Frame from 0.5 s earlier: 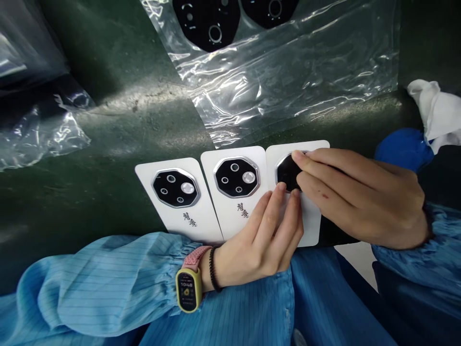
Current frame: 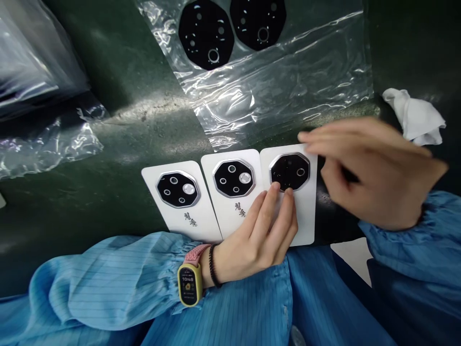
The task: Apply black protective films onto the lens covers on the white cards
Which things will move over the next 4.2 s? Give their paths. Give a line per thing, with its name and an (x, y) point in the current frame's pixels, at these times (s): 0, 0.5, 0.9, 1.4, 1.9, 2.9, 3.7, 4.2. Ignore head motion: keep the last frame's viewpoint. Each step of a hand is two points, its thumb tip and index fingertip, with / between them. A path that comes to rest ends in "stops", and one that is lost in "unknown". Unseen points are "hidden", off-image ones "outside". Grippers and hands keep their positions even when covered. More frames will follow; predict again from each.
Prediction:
black octagonal protective film: (290, 171) (308, 188) hidden hidden hidden (342, 254) (297, 183) (297, 183)
black octagonal protective film: (258, 21) (258, 21) (258, 21) (258, 21) (258, 21) (258, 21) (258, 21) (246, 2)
white card with lens cover: (290, 195) (300, 203) (317, 245) (322, 255) (333, 269) (325, 270) (306, 204) (306, 204)
left hand: (288, 221)/(293, 201) (295, 226)/(315, 212) (321, 248)/(340, 238) (322, 247)/(316, 259) unknown
right hand: (321, 150)/(295, 158) (324, 174)/(334, 158) unknown

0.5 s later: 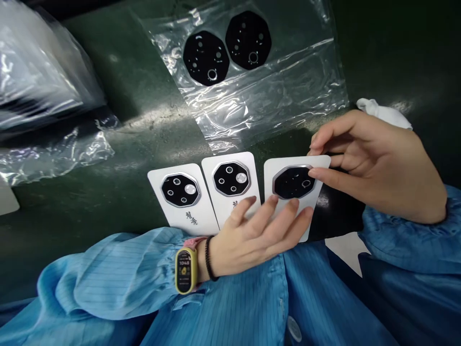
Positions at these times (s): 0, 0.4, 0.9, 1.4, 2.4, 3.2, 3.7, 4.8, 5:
black octagonal protective film: (293, 183) (321, 238) (325, 248) (331, 244) (315, 229) (285, 180) stops
black octagonal protective film: (249, 40) (249, 40) (249, 40) (249, 40) (249, 40) (249, 40) (233, 37) (234, 32) (238, 25)
white card with lens cover: (292, 200) (305, 234) (309, 243) (317, 253) (310, 252) (296, 200) stops
left hand: (286, 219)/(303, 205) (300, 228)/(317, 220) (300, 225)/(298, 239) (323, 225)/(318, 247) (299, 232)/(358, 236) (261, 255)/(279, 236) (261, 267)/(278, 250) (262, 277)/(279, 264) (259, 283)/(276, 268)
right hand: (307, 171)/(311, 156) (337, 211)/(366, 214) (343, 214)/(352, 226) (337, 218)/(356, 227) (330, 222)/(340, 211) (279, 119)/(265, 100) (232, 76)/(229, 7) (249, 2)/outside unknown

